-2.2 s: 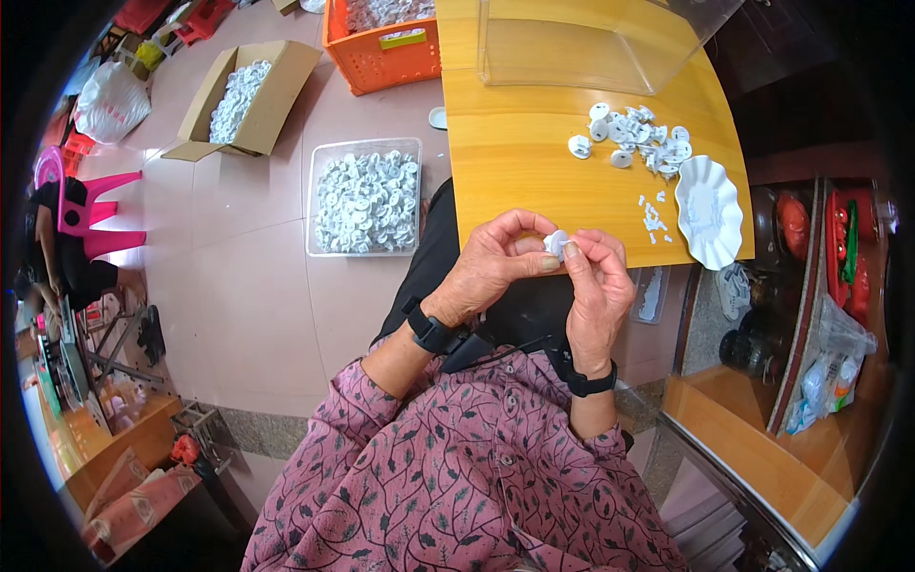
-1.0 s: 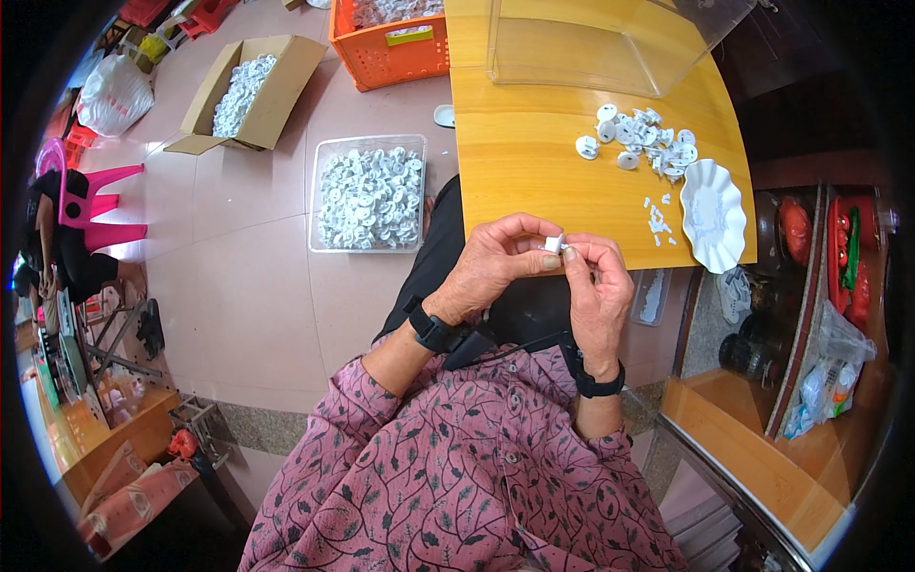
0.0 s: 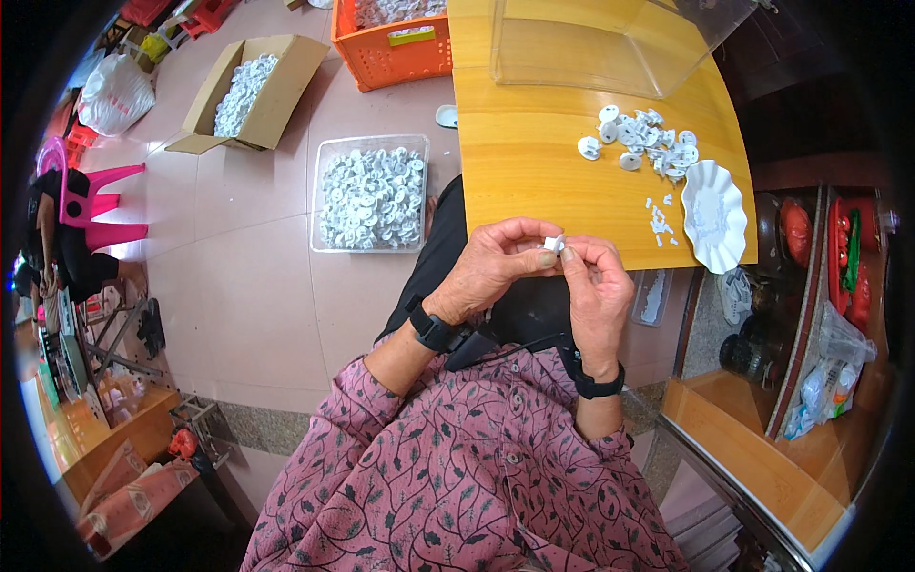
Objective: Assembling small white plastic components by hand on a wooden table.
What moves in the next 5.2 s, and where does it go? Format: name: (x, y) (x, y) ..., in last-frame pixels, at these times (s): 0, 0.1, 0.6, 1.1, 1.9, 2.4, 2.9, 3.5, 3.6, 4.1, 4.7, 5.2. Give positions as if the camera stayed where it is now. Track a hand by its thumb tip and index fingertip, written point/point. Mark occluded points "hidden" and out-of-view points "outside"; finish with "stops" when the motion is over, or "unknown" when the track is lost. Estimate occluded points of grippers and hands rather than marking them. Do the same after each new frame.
white plastic disc: (555, 245) (549, 245) (536, 242) (495, 206) hidden hidden hidden hidden hidden hidden hidden hidden
white plastic disc: (589, 147) (589, 147) (589, 147) (589, 147) (589, 147) (551, 165) (546, 188) (553, 225) (546, 232) (543, 238) (551, 241) (552, 242)
tiny white plastic pin: hidden hidden hidden hidden (595, 249) (589, 266) (591, 271) (590, 272) (586, 269) (565, 256) (562, 248) (562, 246)
left hand: (549, 255)/(557, 233) (542, 257)/(551, 235) (536, 262)/(536, 223) (499, 222)/(489, 189) (481, 177)/(469, 161) (546, 175)/(550, 154) (542, 192)/(542, 177) (545, 233)/(545, 215) (536, 237)/(543, 220) (519, 236)/(537, 213) (534, 251)/(545, 220) (539, 257)/(551, 227)
right hand: (567, 252)/(569, 252) (560, 252)/(563, 252) (644, 268)/(651, 253) (656, 293)/(660, 270) (604, 279)/(604, 251) (602, 279)/(598, 267) (604, 280)/(601, 273) (599, 278)/(601, 270) (592, 276)/(594, 269) (574, 264)/(590, 242) (568, 253)/(587, 225) (568, 251)/(584, 223)

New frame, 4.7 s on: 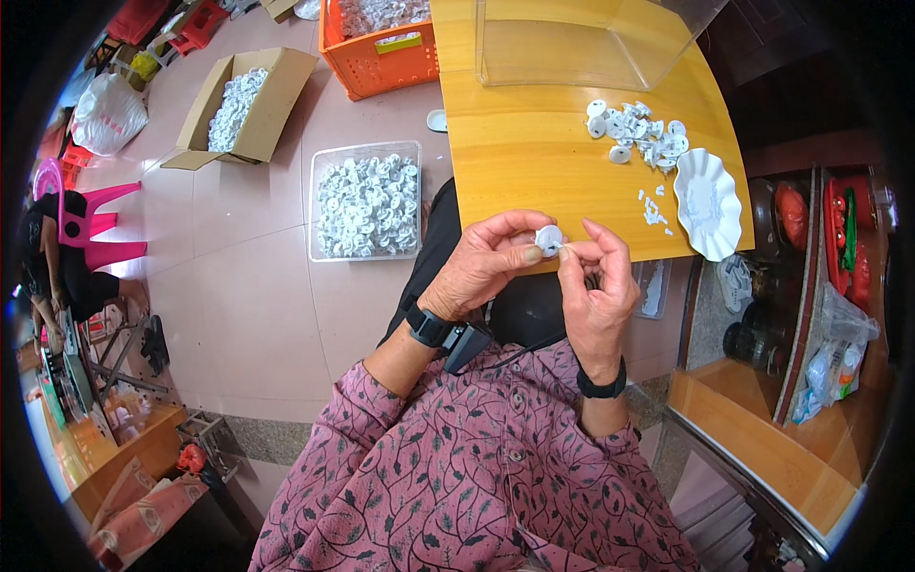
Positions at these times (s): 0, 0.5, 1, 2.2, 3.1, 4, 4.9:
white plastic disc: (549, 240) (550, 242) (549, 246) (544, 244) (542, 247) (544, 253) (488, 217)
left hand: (533, 251)/(544, 220) (538, 256)/(550, 227) (543, 264)/(555, 234) (539, 257)/(548, 233) (544, 264)/(552, 236) (543, 268)/(551, 241) (476, 221)/(483, 200)
right hand: (567, 252)/(585, 224) (567, 251)/(583, 223) (567, 255)/(577, 227) (564, 251)/(570, 249) (559, 253)/(569, 255) (558, 254)/(567, 254) (575, 250)/(578, 249)

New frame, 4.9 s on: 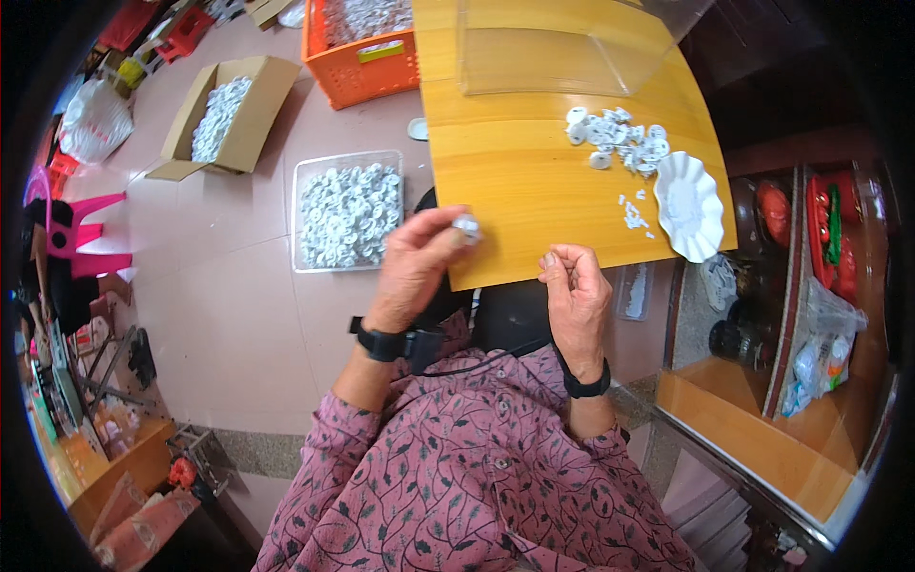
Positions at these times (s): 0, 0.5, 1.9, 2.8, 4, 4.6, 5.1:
white plastic disc: (599, 160) (599, 160) (584, 183) (535, 249) (540, 254) (538, 253) (532, 252)
left hand: (455, 232)/(461, 211) (317, 215)/(317, 214) (584, 191)/(580, 184) (525, 249)/(538, 229) (530, 265)/(539, 238) stops
right hand: (553, 257)/(557, 256) (641, 248)/(650, 234) (581, 274)/(580, 269) (568, 263)/(567, 250) (555, 265)/(557, 262) (549, 263)/(554, 262) (546, 268)/(550, 258)

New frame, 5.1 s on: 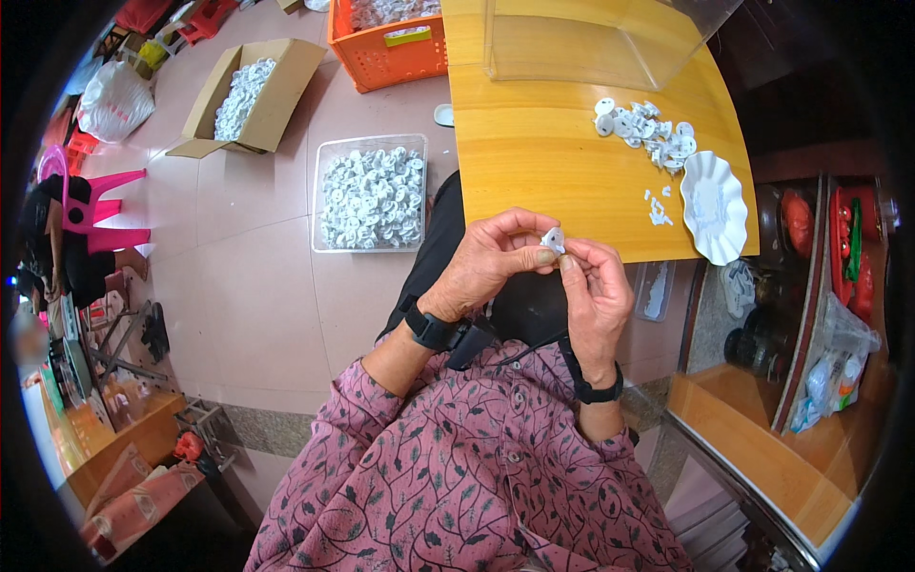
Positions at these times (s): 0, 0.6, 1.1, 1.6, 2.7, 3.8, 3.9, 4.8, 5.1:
white plastic disc: (553, 240) (554, 242) (553, 242) (494, 207) hidden hidden hidden hidden hidden
white plastic disc: (603, 124) (603, 124) (603, 124) (603, 124) (603, 124) (591, 181) (587, 187) (563, 242) (563, 243)
left hand: (546, 253)/(554, 228) (548, 255)/(553, 230) (548, 256)/(554, 232) (482, 211)/(490, 190) (493, 137)/(492, 131) (587, 167)/(577, 171) (582, 174)/(574, 179) (548, 242)/(561, 224) (548, 243)/(559, 226)
right hand: (567, 258)/(571, 248) (567, 256)/(575, 252) (565, 254)/(571, 252) (584, 255)/(588, 249) (631, 239)/(634, 223) (611, 263)/(616, 259) (610, 263)/(615, 259) (579, 252)/(593, 232) (578, 254)/(591, 234)

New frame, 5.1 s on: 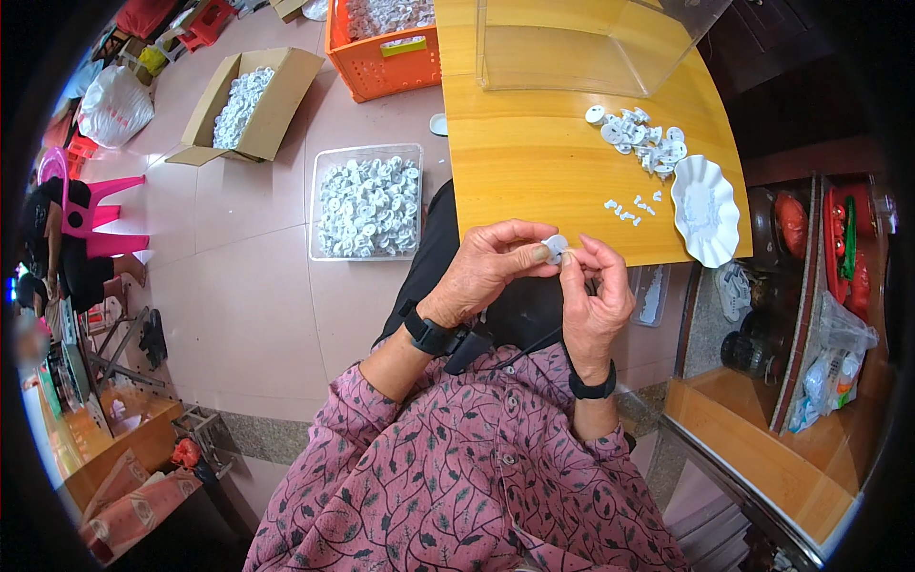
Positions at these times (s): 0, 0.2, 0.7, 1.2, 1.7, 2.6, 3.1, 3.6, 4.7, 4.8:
white plastic disc: (555, 249) (553, 248) (549, 250) (552, 250) (555, 250) (552, 252) (546, 246) (541, 250) (491, 218) (445, 200)
left hand: (540, 249)/(551, 232) (540, 249)/(551, 234) (544, 258)/(552, 237) (543, 257)/(552, 236) (542, 253)/(554, 235) (547, 262)/(556, 239) (540, 257)/(547, 235) (542, 260)/(548, 241) (485, 223)/(490, 205) (437, 203)/(440, 186)
right hand: (570, 259)/(582, 239) (569, 258)/(580, 241) (566, 260)/(577, 242) (565, 260)/(576, 245) (565, 259)/(581, 243) (564, 258)/(578, 243) (560, 256)/(567, 251) (554, 256)/(560, 259) (582, 246)/(585, 246) (606, 241)/(610, 236)

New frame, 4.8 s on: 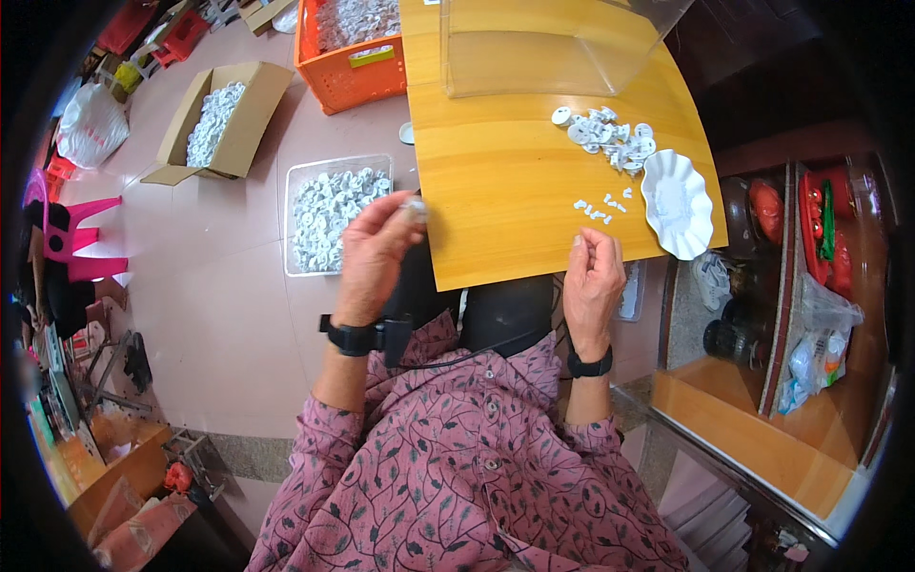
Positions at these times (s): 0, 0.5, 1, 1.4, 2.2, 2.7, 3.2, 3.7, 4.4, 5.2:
white plastic disc: (562, 116) (562, 116) (562, 116) (572, 125) (520, 217) (498, 237) (516, 248) (525, 262) (523, 258) (520, 257)
tiny white plastic pin: hidden hidden (572, 241) (571, 246) (568, 262) (569, 263) (552, 261) hidden hidden hidden
left hand: (407, 213)/(410, 196) (313, 222)/(311, 220) (529, 133)/(521, 120) (563, 136)/(573, 114) (540, 237)/(533, 204) (520, 248)/(518, 218) (519, 254)/(525, 217) (518, 255)/(530, 242) (508, 259)/(521, 237) (514, 267)/(523, 240)
right hand: (578, 242)/(582, 236) (601, 246)/(608, 227) (554, 279)/(576, 248) (558, 276)/(578, 247) (568, 275)/(573, 264) (573, 271)/(575, 267) (557, 267)/(564, 266) (543, 260)/(550, 259) (537, 265)/(545, 264) (533, 267)/(540, 264)

